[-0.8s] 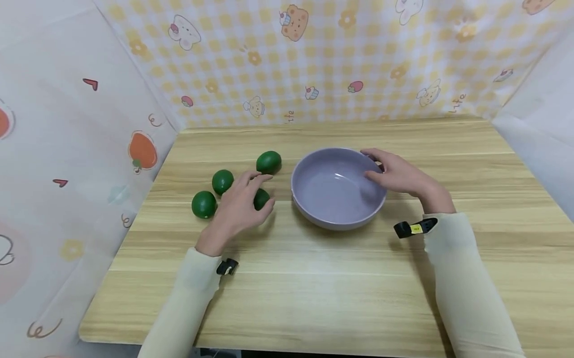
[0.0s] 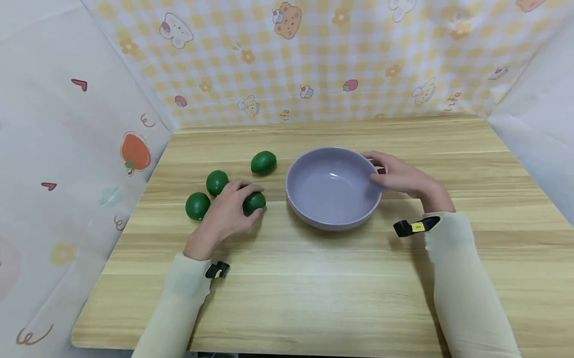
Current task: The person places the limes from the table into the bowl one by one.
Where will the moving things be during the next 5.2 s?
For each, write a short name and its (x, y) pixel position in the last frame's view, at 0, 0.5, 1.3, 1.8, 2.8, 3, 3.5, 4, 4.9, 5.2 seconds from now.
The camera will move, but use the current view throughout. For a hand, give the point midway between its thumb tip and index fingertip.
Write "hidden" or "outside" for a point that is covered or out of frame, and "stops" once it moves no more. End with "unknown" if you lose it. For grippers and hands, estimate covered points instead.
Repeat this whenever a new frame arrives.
green lime: (254, 203) (255, 200) (280, 173) (313, 173) (328, 191) (328, 192) (333, 197) stops
left hand: (259, 201) (260, 197) (286, 174) (320, 175) (334, 191) (334, 193) (315, 166) (272, 150) (266, 162) (267, 161)

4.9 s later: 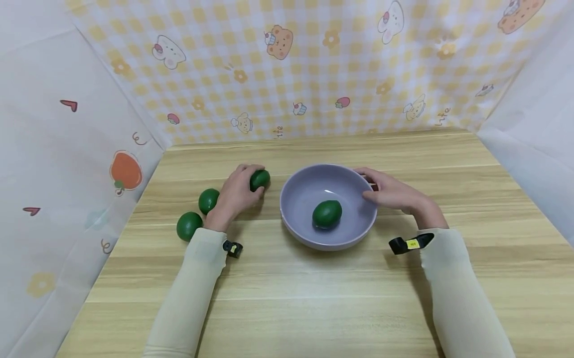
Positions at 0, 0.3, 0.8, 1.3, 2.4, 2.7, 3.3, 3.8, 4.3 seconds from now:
green lime: (258, 180) (260, 179) (264, 171) (278, 171) (297, 183) (299, 185) (304, 190) (307, 194) (311, 201)
left hand: (259, 178) (261, 176) (265, 167) (279, 169) (300, 182) (303, 185) (308, 191) stops

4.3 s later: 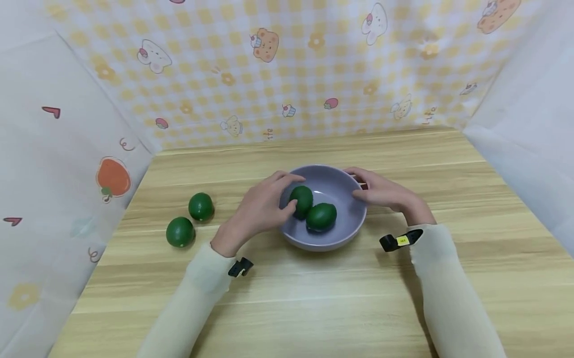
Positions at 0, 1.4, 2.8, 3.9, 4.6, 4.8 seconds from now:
green lime: (300, 202) (318, 194) stops
left hand: (297, 193) (264, 177) (220, 193) (210, 204) stops

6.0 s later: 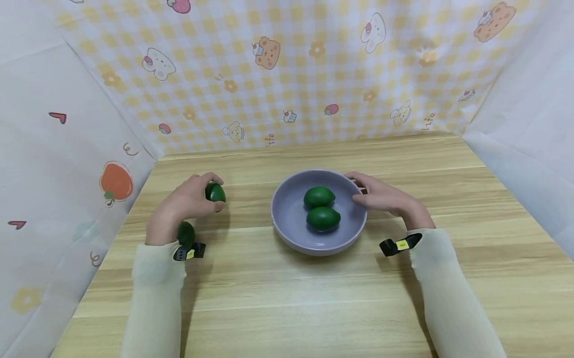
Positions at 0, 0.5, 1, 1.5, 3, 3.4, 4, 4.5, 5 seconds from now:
green lime: (215, 195) (221, 190) (228, 187) (234, 186) (252, 186) (258, 187) (268, 188) (278, 192) (287, 199)
left hand: (220, 196) (225, 192) (233, 187) (238, 186) (257, 184) (263, 185) (274, 187) (283, 191) (293, 199)

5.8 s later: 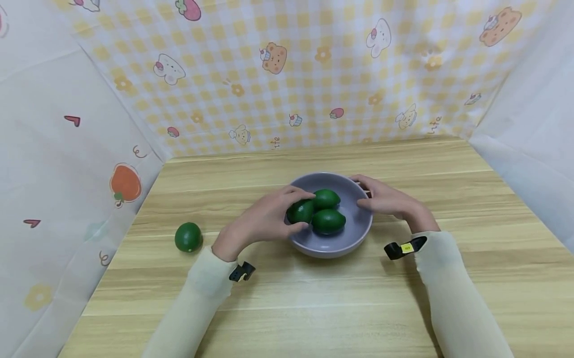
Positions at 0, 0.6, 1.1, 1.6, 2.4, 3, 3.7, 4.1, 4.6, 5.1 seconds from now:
green lime: (188, 237) (188, 237) (188, 237) (188, 237) (188, 237) (188, 237) (186, 238) (188, 238) (190, 236) (197, 224)
left hand: (308, 213) (304, 205) (287, 198) (265, 198) (225, 212) (207, 223) (196, 231) (194, 234) (195, 233) (200, 221)

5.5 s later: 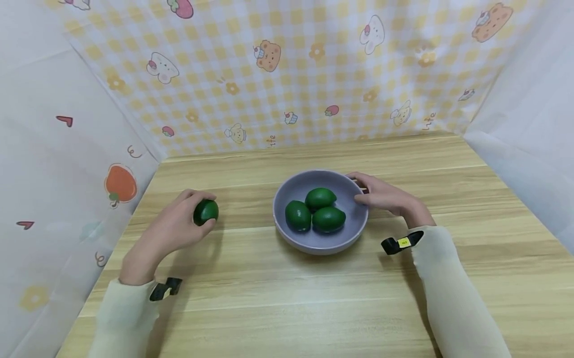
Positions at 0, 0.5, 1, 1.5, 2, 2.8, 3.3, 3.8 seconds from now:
green lime: (205, 213) (220, 205) (234, 200) (247, 194) (262, 189) (289, 187) (301, 180) (311, 177)
left hand: (210, 210) (225, 204) (239, 200) (253, 195) (267, 192) (292, 187) (301, 178) (312, 176)

